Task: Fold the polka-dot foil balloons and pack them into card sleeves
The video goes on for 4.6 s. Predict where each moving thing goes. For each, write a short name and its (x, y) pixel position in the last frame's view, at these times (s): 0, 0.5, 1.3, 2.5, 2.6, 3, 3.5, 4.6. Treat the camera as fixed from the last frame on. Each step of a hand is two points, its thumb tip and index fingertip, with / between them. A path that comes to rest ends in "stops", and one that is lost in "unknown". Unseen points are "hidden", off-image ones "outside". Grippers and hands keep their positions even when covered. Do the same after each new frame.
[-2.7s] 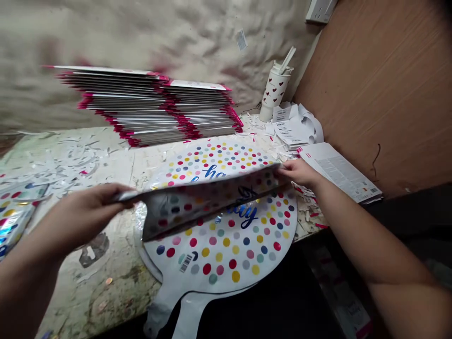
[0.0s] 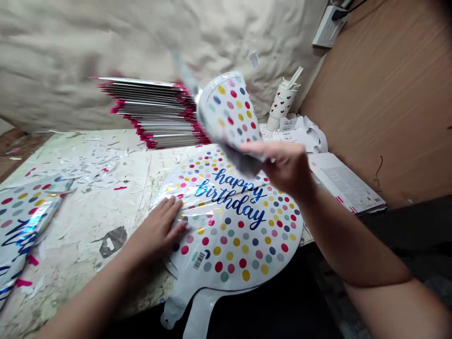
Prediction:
polka-dot happy birthday foil balloon: (225, 118) (232, 228) (224, 215) (263, 250) (262, 250) (261, 216) (258, 213) (224, 220)
white printed card sleeve: (345, 182) (345, 182) (345, 182) (345, 182) (345, 182) (345, 182) (345, 182) (339, 175)
left hand: (180, 219)/(175, 199) (245, 220)/(257, 204) (219, 244)/(228, 217) (244, 257)/(264, 243) (244, 259)/(264, 245) (247, 227)/(243, 237) (236, 211)/(229, 200) (214, 215)/(217, 212)
right hand: (255, 159)/(243, 155) (265, 243)/(251, 246) (259, 197)/(263, 207) (283, 245)/(271, 233) (283, 253)/(266, 249) (275, 218)/(274, 225) (248, 227)/(243, 203) (340, 186)/(338, 177)

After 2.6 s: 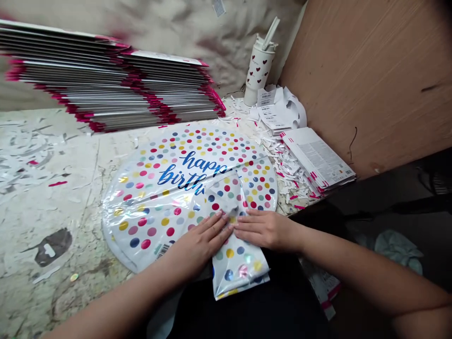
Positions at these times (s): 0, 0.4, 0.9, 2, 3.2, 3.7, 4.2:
polka-dot happy birthday foil balloon: (232, 235) (231, 201) (228, 198) (183, 211) (216, 167) (220, 181) (215, 193)
white printed card sleeve: (318, 156) (318, 156) (318, 156) (311, 151) (216, 246) (219, 256) (220, 262)
left hand: (214, 246)/(234, 230) (215, 215)/(211, 225) (199, 199)/(196, 187) (167, 208)/(176, 203) (212, 214)/(204, 210) (219, 212)/(211, 218) (222, 217)/(216, 223)
right hand: (252, 236)/(234, 235) (246, 202)/(246, 208) (216, 214)/(213, 189) (311, 163)/(311, 154) (226, 170)/(225, 166) (231, 180)/(228, 179) (204, 192)/(205, 186)

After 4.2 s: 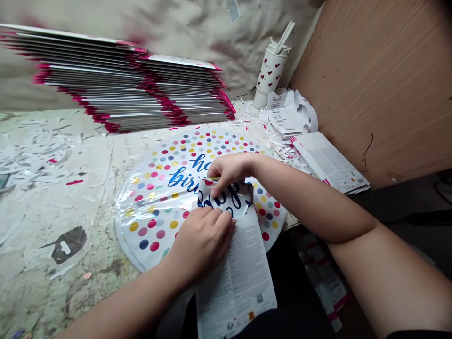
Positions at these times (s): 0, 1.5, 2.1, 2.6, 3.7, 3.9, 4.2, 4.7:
white printed card sleeve: (233, 271) (191, 205) (220, 249) (220, 257) (208, 216) (208, 220) (205, 217) (201, 209)
right hand: (215, 197)/(216, 190) (221, 233)/(217, 199) (208, 227)/(207, 229) (215, 231)/(214, 233) (262, 259)/(250, 204) (227, 235)/(205, 221) (241, 250)/(228, 245) (229, 236)/(217, 230)

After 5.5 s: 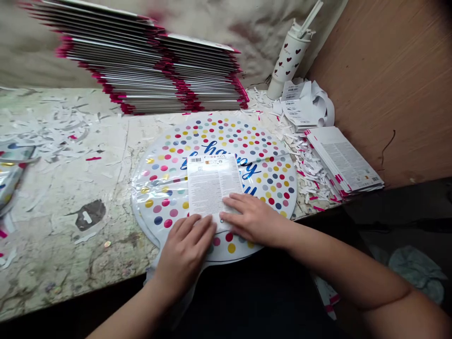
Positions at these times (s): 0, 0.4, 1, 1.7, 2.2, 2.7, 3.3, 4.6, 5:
white printed card sleeve: (214, 193) (209, 189) (211, 190) (241, 153) outside outside stops
polka-dot happy birthday foil balloon: (214, 179) (214, 179) (214, 179) (214, 179) (214, 179) (215, 174) (219, 187) (217, 182) (219, 177)
left hand: (204, 237)/(215, 224) (203, 237)/(214, 239) (199, 218)/(204, 219) (191, 188)/(169, 136) outside (230, 257)/(226, 261) (223, 245)/(219, 253) (165, 231)/(186, 227) (173, 215)/(185, 211)
right hand: (230, 225)/(221, 215) (220, 221)/(212, 208) (208, 240)/(211, 213) (271, 157)/(260, 145) (268, 165)/(263, 160) (254, 245)/(238, 236) (253, 248)/(249, 247) (277, 177)/(266, 173) (243, 252)/(233, 207)

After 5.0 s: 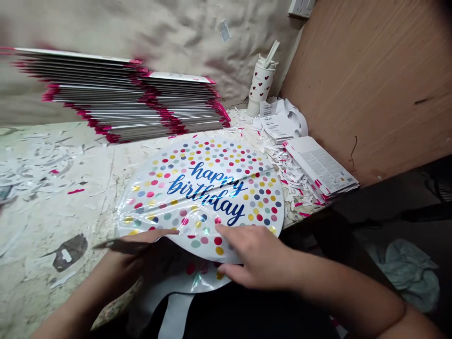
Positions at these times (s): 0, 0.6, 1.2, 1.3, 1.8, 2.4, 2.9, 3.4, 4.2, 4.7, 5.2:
polka-dot happy birthday foil balloon: (203, 198) (195, 195) (199, 176) (198, 176) (194, 177) (156, 181) (161, 147) (195, 220) (196, 224) (191, 223) (197, 223)
left hand: (161, 241)/(174, 235) (133, 232)/(151, 224) (194, 220)/(186, 195) (195, 219)/(186, 194) (223, 212)/(207, 187) (157, 238)/(166, 229) (166, 239)/(158, 213) (95, 214)/(64, 188) (136, 204)/(132, 174) (144, 191)/(143, 188) (207, 212)/(217, 191)
right hand: (231, 271)/(220, 226) (270, 179)/(265, 183) (219, 192)/(219, 171) (240, 193)/(244, 173) (250, 154)/(263, 138) (162, 218)/(141, 195) (173, 152)/(177, 156) (226, 238)/(214, 242) (239, 231)/(231, 233) (237, 230)/(229, 234) (239, 227)/(225, 231)

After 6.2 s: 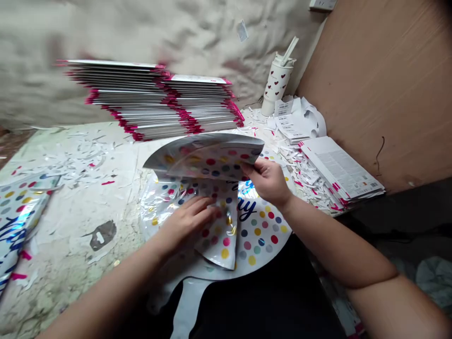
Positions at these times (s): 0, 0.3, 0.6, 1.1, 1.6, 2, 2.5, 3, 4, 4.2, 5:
polka-dot happy birthday foil balloon: (205, 190) (205, 190) (208, 185) (188, 217) (188, 213) (193, 215) (192, 216) (202, 213) (206, 207) (207, 207) (246, 246)
left hand: (206, 219)/(217, 207) (210, 214)/(202, 181) (209, 218)/(192, 179) unknown
right hand: (244, 167)/(239, 171) (246, 162)/(240, 167) (237, 123)/(238, 134) (225, 234)/(212, 232) (224, 233)/(214, 235) (232, 231)/(222, 237) (226, 224)/(221, 215) (254, 219)/(246, 222) (230, 198)/(231, 179) (245, 205)/(235, 197) (262, 247)/(249, 246)

